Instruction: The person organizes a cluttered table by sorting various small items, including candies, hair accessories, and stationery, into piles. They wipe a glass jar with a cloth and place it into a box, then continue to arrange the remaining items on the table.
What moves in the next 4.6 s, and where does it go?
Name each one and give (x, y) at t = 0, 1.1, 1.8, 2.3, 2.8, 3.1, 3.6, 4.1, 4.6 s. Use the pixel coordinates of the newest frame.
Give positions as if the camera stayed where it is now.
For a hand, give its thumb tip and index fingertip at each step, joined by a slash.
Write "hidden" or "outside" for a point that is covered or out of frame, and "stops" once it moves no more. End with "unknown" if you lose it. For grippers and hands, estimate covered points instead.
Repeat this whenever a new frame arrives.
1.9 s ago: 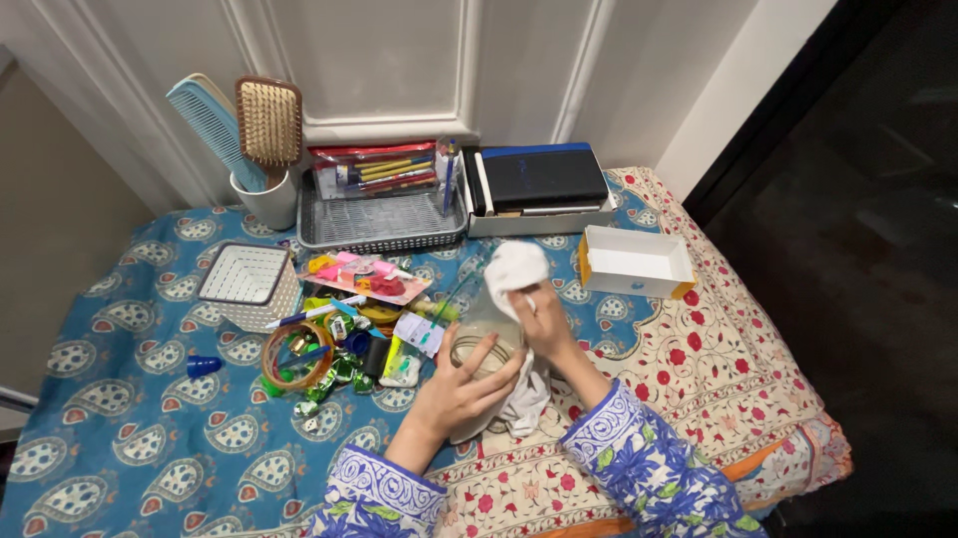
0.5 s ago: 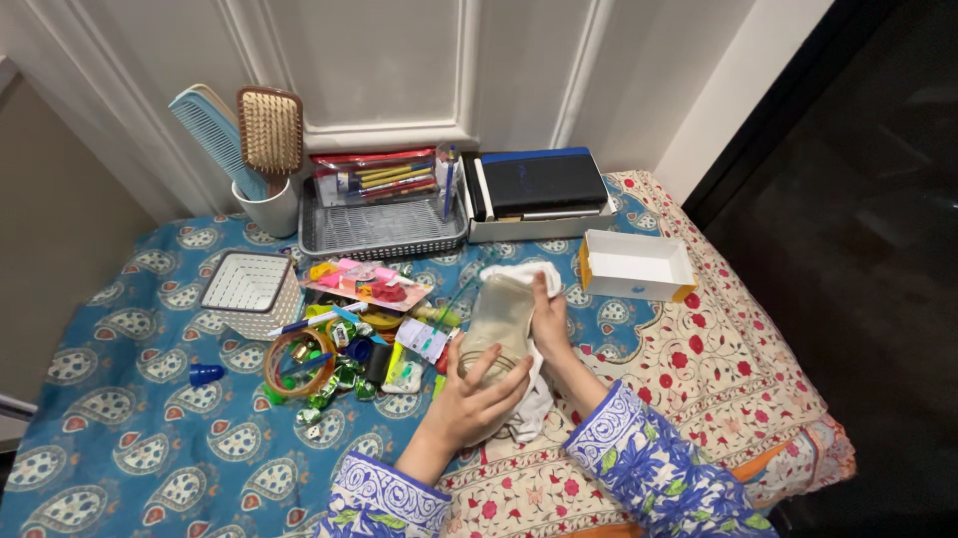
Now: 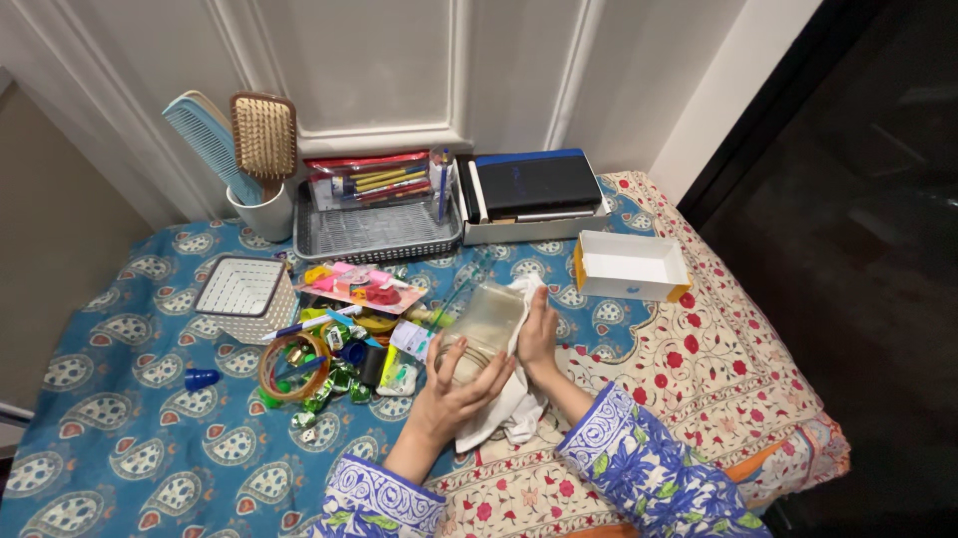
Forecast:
clear glass jar: (482, 330) (485, 334) (484, 330) (455, 317) (443, 314) (446, 314) (454, 322) (474, 313) (484, 325)
white cloth: (512, 381) (532, 377) (522, 382) (512, 389) (498, 391) (534, 372) (651, 341) (676, 342) (676, 342)
left hand: (487, 379)/(515, 362) (505, 394)/(518, 376) (491, 377)/(502, 363) (470, 366)/(482, 346) (454, 360)/(467, 338) (460, 360)/(470, 339) (465, 368)/(479, 343) (487, 371)/(499, 345) (491, 375)/(498, 348)
right hand: (543, 291)/(510, 308) (515, 292)/(498, 287) (514, 294)/(497, 287) (505, 299)/(517, 323) (488, 397)/(490, 350) (532, 353)/(536, 319) (656, 316)/(702, 299) (561, 295)/(579, 271) (499, 351)/(485, 291)

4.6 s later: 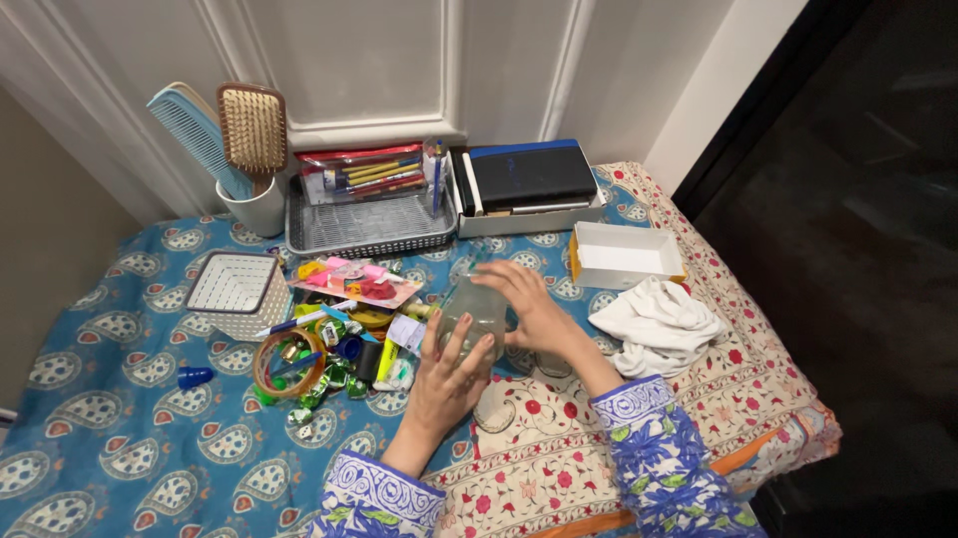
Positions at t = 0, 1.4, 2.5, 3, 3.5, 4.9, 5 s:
clear glass jar: (474, 314) (618, 234) (703, 259) stops
white and yellow cardboard box: (627, 257) (627, 257) (679, 260) stops
transparent ruler: (474, 270) (474, 270) (474, 270) (472, 286) (493, 291) (539, 246) (543, 246)
small white paper slip: (407, 333) (407, 333) (407, 333) (407, 333) (407, 333) (432, 328) (433, 328)
left hand: (484, 365)/(490, 337) (471, 353)/(468, 330) (456, 345)/(439, 319) (465, 350)/(447, 322) (475, 362)/(464, 334) (426, 343)/(411, 319) (428, 342)/(411, 314)
right hand: (492, 340)/(476, 280) (594, 263)/(641, 253) (650, 266)/(673, 259) (585, 260)/(585, 243) (499, 306)/(498, 297) (544, 277)/(545, 261) (539, 278)/(541, 265)

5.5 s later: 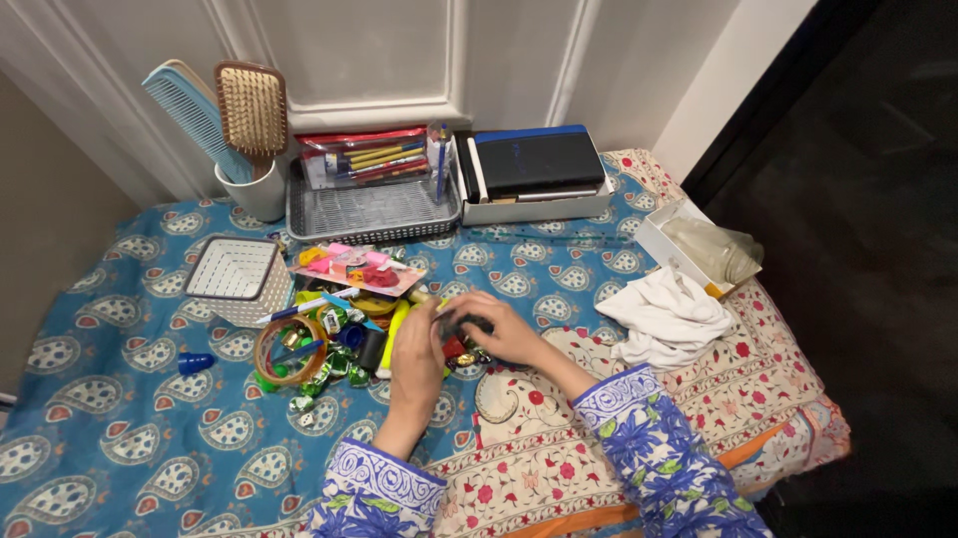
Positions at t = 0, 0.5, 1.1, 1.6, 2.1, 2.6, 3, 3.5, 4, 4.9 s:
small white paper slip: (443, 317) (528, 242) stops
green wrapped candy: (471, 336) (471, 336) (473, 327) (569, 309) (566, 305) (485, 331) (455, 245) (445, 250) stops
gold wrapped candy: (467, 360) (467, 360) (467, 360) hidden hidden hidden hidden (436, 311) (437, 239) (419, 246)
yellow plastic cap: (447, 307) (447, 307) (447, 307) (447, 307) (447, 307) (447, 307) (447, 307) (447, 307) (447, 307) (467, 309)
left hand: (435, 323)/(435, 301) (466, 344)/(462, 327) (450, 330)/(447, 323) (486, 361)/(481, 343) (470, 359)/(474, 346) (469, 338)/(463, 321) (471, 345)/(472, 335) (434, 320)/(422, 309) (421, 322)/(417, 312) (417, 322)/(415, 313)
right hand: (465, 328)/(454, 321) (531, 274)/(532, 243) (467, 337)/(463, 315) (564, 300)/(562, 303) (560, 312)/(556, 306) (484, 347)/(473, 321) (452, 258)/(448, 231) (447, 322)/(427, 305) (431, 245)/(432, 236) (464, 321)/(458, 296)

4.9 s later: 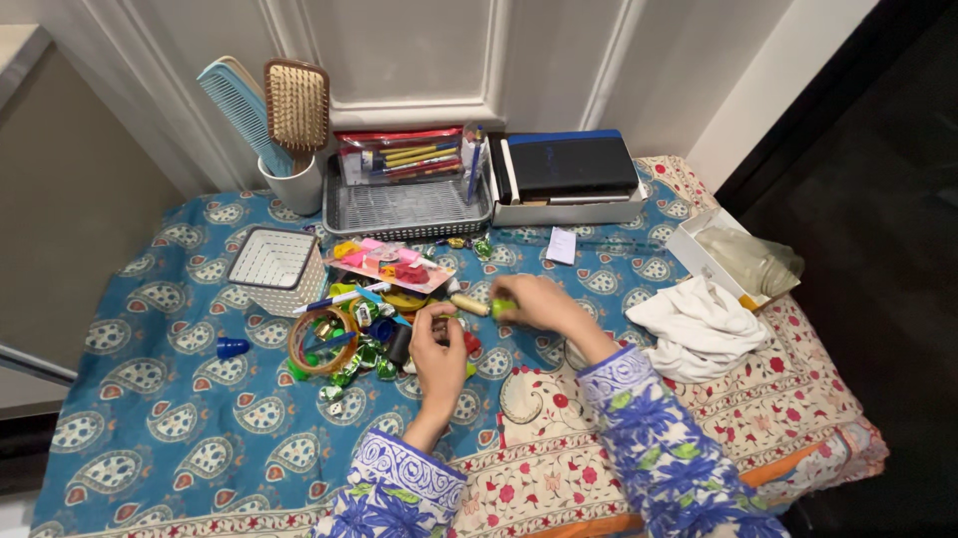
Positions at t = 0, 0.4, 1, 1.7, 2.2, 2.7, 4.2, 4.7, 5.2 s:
yellow plastic cap: (501, 308) (555, 362) (560, 367) (569, 374) stops
cream thread spool: (470, 305) (470, 305) (475, 300) (574, 237) stops
red plastic cap: (472, 342) (472, 342) (472, 342) (481, 328) (489, 317) (547, 372) (540, 393) stops
small white sharpener: (452, 285) (452, 285) (452, 285) (452, 285) (452, 285) (452, 285) (598, 246) (597, 255) (597, 257)
left hand: (453, 318)/(451, 309) (456, 318)/(455, 310) (460, 319)/(459, 312) (481, 342)/(475, 319) (485, 332)/(469, 301) (475, 326)/(469, 314) (472, 339)/(467, 319) (470, 336)/(468, 317) (433, 318)/(437, 300)
right hand: (497, 320)/(492, 294) (562, 384)/(542, 359) (478, 307)/(481, 296) (579, 246)/(584, 227) (489, 331)/(477, 306) (543, 360)/(539, 347) (595, 259)/(597, 240) (596, 268)/(598, 247) (476, 340)/(459, 314)

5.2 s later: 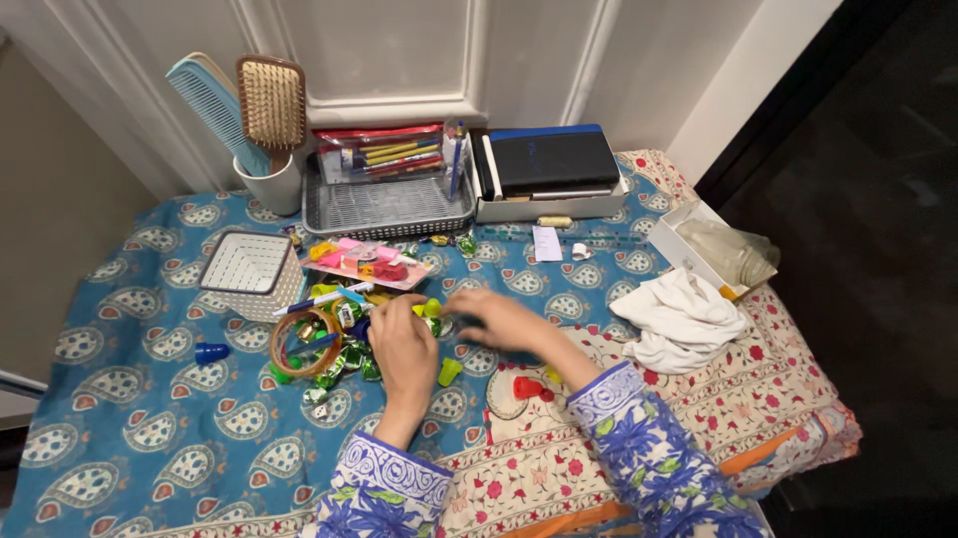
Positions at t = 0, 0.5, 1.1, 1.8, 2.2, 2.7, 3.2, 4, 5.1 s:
green wrapped candy: (433, 324) (437, 318) (425, 249) stops
yellow plastic cap: (433, 308) (433, 308) (433, 308) (527, 362) (544, 367) stops
yellow plastic cap: (449, 371) (449, 371) (449, 371) (460, 369) (502, 356) (515, 364) (528, 373) stops
yellow highlighter: (408, 329) (408, 329) (408, 329) (408, 329) (408, 329) (408, 336) (519, 249) (569, 243) (579, 243)
white earbuds case: (403, 361) (403, 361) (403, 361) (403, 361) (403, 361) (403, 361) (403, 361) hidden (491, 298)
left hand: (416, 318)/(419, 299) (422, 319)/(424, 305) (425, 319)/(426, 308) (462, 380)/(462, 351) (508, 367)/(501, 342) (515, 385)/(519, 357) (475, 340)/(472, 319) (435, 359)/(429, 338) (467, 328)/(454, 299)
right hand: (461, 339)/(443, 313) (455, 324)/(444, 299) (450, 295)/(448, 270) (543, 370)/(520, 356) (493, 326)/(472, 302) (422, 339)/(405, 322) (530, 253)/(515, 246) (583, 241)/(565, 227) (497, 321)/(491, 282)

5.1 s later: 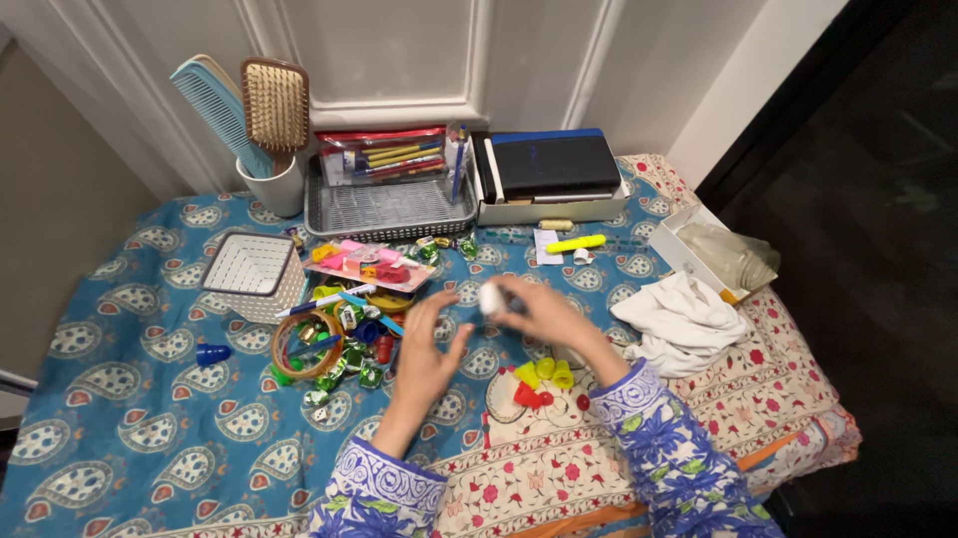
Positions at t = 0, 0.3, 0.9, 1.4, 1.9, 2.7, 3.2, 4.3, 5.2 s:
white earbuds case: (489, 299) (590, 260) (603, 267) stops
pink card of hair clips: (370, 265) (370, 265) (373, 263) (435, 259) (561, 171) stops
gold jar lid: (389, 300) (389, 300) (389, 300) (389, 300) (389, 300) (389, 300) (409, 294) (476, 302) (639, 255)
left hand: (465, 328)/(452, 299) (395, 310)/(387, 300) (398, 314)/(394, 291) (453, 337)/(463, 306) (458, 344)/(468, 303) (405, 331)/(400, 301) (408, 335)/(409, 318) (463, 346)/(468, 317) (400, 341)/(394, 308)
right hand: (495, 322)/(489, 283) (591, 277)/(597, 244) (511, 297)/(507, 265) (492, 296)/(481, 249) (598, 212)/(601, 201) (519, 242)/(529, 206) (437, 323)/(416, 305) (498, 340)/(482, 307) (618, 260)/(626, 257)

